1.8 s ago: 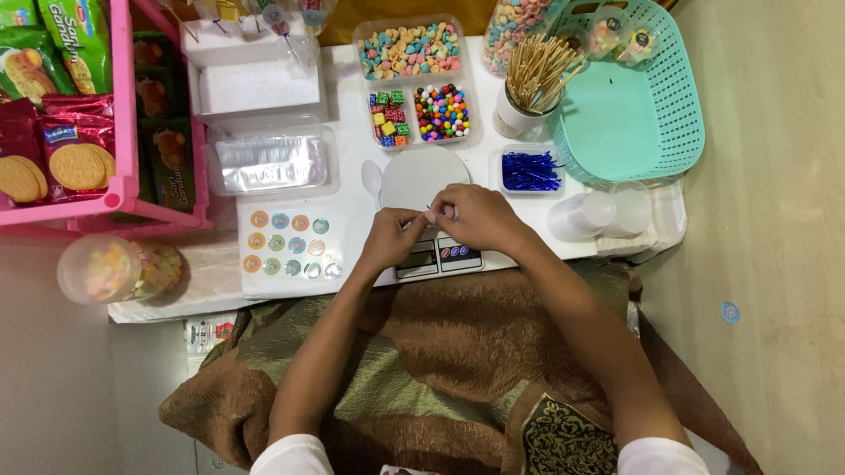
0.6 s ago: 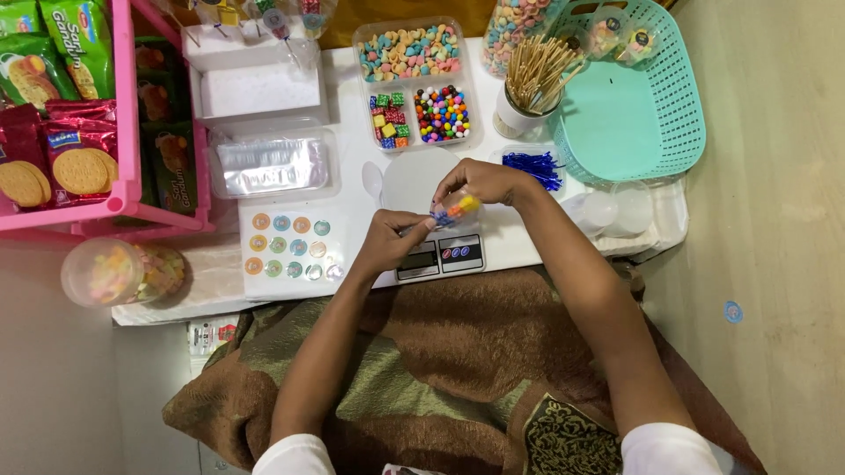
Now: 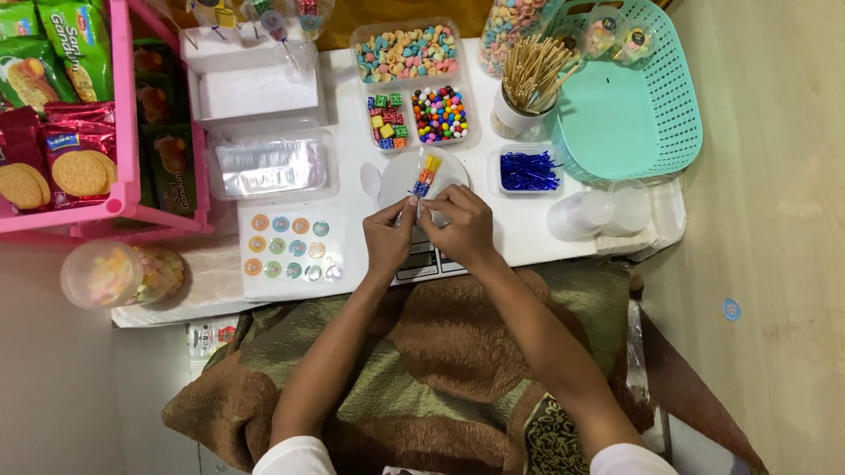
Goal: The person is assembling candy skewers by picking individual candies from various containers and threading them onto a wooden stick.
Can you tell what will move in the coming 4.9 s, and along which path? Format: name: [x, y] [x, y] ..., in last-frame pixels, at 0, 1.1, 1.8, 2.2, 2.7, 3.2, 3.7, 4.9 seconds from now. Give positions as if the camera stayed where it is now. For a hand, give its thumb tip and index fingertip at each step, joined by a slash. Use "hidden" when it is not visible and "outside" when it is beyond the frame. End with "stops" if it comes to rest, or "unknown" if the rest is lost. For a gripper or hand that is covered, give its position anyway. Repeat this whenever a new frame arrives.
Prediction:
candy skewer in clear wrapper: [424, 183] [447, 216] [428, 186] [427, 187] [427, 186] [428, 185] [422, 196] [423, 216]
left hand: [414, 202]/[416, 193] [436, 223]/[441, 220] [420, 202]/[419, 190] [421, 202]/[417, 198] [416, 200]/[416, 198] [421, 199]/[415, 193] [421, 202]/[417, 194] [415, 191]/[412, 188]
right hand: [424, 204]/[419, 203] [434, 208]/[433, 209] [427, 206]/[425, 200] [430, 205]/[427, 203] [425, 203]/[422, 203] [424, 201]/[424, 207] [424, 214]/[427, 211] [432, 188]/[431, 188]

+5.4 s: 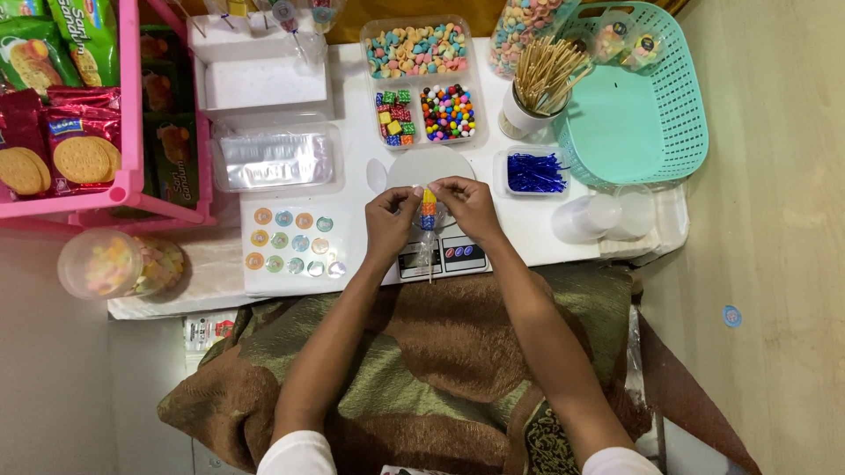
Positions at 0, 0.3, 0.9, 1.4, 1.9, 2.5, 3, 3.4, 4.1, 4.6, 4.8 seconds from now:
candy skewer in clear wrapper: [428, 218] [433, 205] [440, 206] stops
left hand: [423, 189]/[421, 193] [426, 198]/[407, 172] [354, 221]/[356, 214] [323, 261]/[329, 251] [331, 257]/[337, 255] [337, 261]/[336, 251] [336, 259]/[338, 253] [337, 257]/[338, 249] [330, 253]/[329, 251] [328, 252]/[324, 253] [327, 253]/[323, 255]
right hand: [432, 186]/[430, 187] [432, 175]/[436, 172] [477, 197]/[476, 192] [487, 198]/[484, 198] [488, 197]/[482, 204] [486, 197]/[481, 210] stops

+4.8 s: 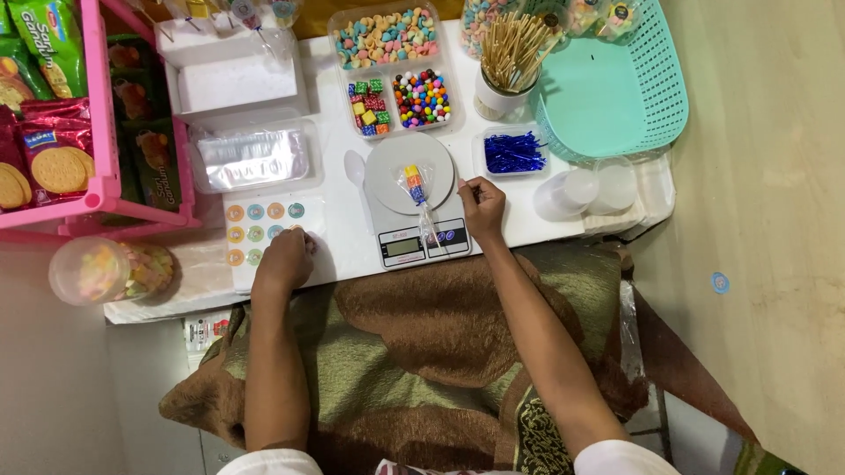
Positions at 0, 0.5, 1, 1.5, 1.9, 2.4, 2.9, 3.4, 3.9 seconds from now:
round pale sticker: hidden hidden hidden hidden hidden [381, 201] [395, 203] [401, 203] [402, 213]
left hand: [308, 246]/[306, 249] [306, 256]/[306, 256] [306, 251]/[308, 252] [307, 252]/[311, 252] [312, 243]/[311, 239] [384, 201]/[370, 187] [397, 199]/[400, 198] [395, 207]/[399, 197] [399, 217]/[393, 199]
right hand: [461, 181]/[459, 195] [459, 180]/[458, 194] [458, 181]/[457, 196] [458, 181]/[457, 195] [457, 180]/[455, 195] [454, 181]/[456, 189] [453, 181]/[456, 189] [406, 208]/[404, 202] [405, 212]/[404, 205]

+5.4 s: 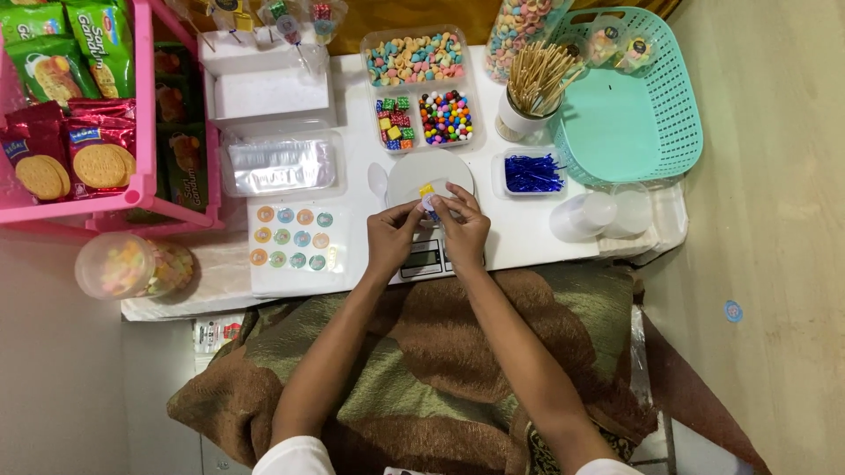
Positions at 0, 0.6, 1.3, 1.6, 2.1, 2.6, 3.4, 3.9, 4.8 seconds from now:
candy skewer in clear wrapper: [432, 208] [432, 203] [435, 217] [432, 220] [414, 208] [414, 201] [421, 205] [413, 201] [423, 208]
round pale sticker: [430, 203] [432, 205] [433, 207] hidden hidden hidden [402, 201] [391, 197] hidden
left hand: [424, 205]/[426, 198] [435, 212]/[428, 201] [430, 210]/[426, 207] [428, 206]/[423, 205] [411, 191]/[410, 200] [406, 191]/[403, 193] [424, 197]/[419, 192] [412, 191]/[410, 192] [426, 206]/[421, 198]
right hand: [430, 200]/[435, 195] [432, 200]/[439, 195] [435, 202]/[434, 191] [431, 205]/[432, 193] [461, 209]/[457, 201] [463, 206]/[466, 195] [469, 194]/[465, 207] [460, 202]/[472, 202] [449, 224]/[453, 202]

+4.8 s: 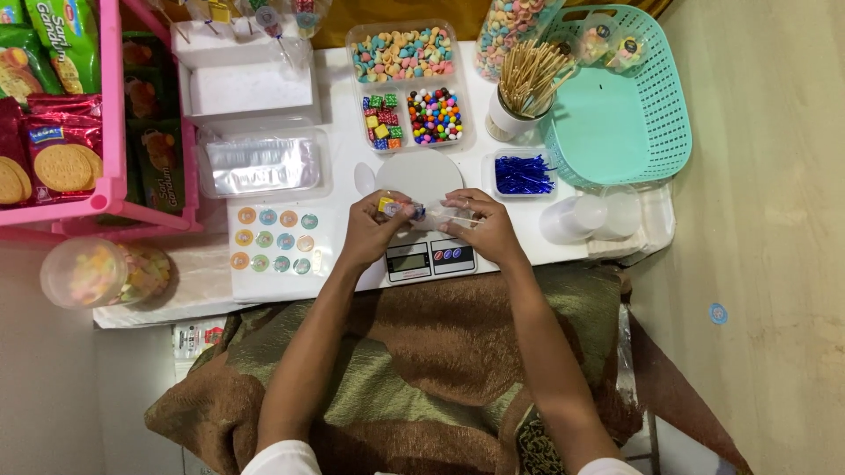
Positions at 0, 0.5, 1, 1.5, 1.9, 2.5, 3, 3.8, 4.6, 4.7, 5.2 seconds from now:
round pale sticker: hidden hidden [386, 203] [391, 207] [392, 207] [393, 210] [395, 213] hidden hidden [415, 198] [422, 201]
left hand: [414, 210]/[409, 201] [422, 215]/[417, 203] [409, 201]/[403, 197] [415, 205]/[407, 200] [416, 205]/[407, 199] [408, 202]/[397, 204] [417, 207]/[401, 206] [403, 194]/[395, 193] [409, 195]/[399, 183] [411, 195]/[403, 191] [421, 208]/[414, 196]
right hand: [439, 228]/[442, 205] [442, 225]/[443, 215] [439, 227]/[438, 216] [434, 231]/[434, 214] [434, 232]/[440, 201] [453, 214]/[459, 201] [450, 212]/[453, 206] [458, 226]/[459, 205] [415, 196]/[414, 190] [422, 190]/[420, 187] [427, 196]/[431, 196]

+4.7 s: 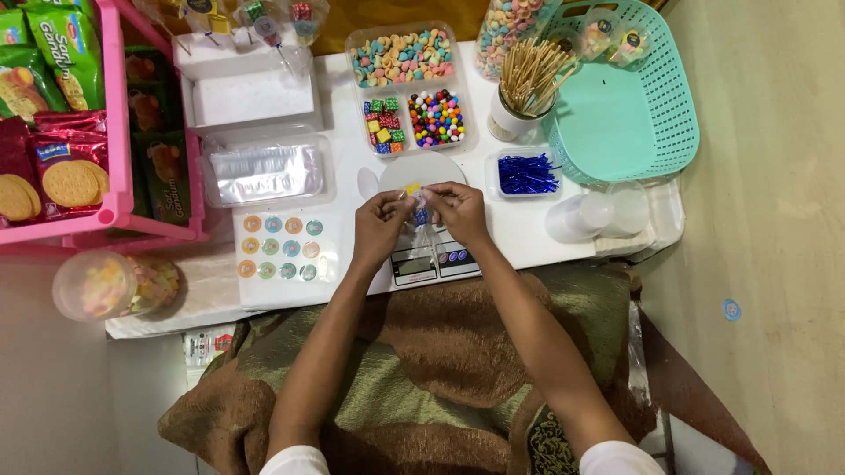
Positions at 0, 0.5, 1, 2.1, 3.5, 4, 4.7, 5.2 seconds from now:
round pale sticker: [419, 201] [425, 203] [424, 209] [417, 211] [424, 209] [425, 205] [409, 230] hidden
left hand: [414, 199]/[406, 194] [424, 211]/[418, 199] [424, 215]/[416, 203] [418, 206]/[412, 202] [404, 206]/[384, 182] [410, 198]/[412, 209] [401, 207]/[407, 221] [416, 221]/[418, 232]
right hand: [424, 193]/[423, 190] [430, 199]/[434, 198] [429, 203]/[430, 191] [439, 196]/[435, 203] [437, 196]/[434, 198] [442, 197]/[439, 198] [440, 198]/[440, 211] [445, 197]/[436, 197]

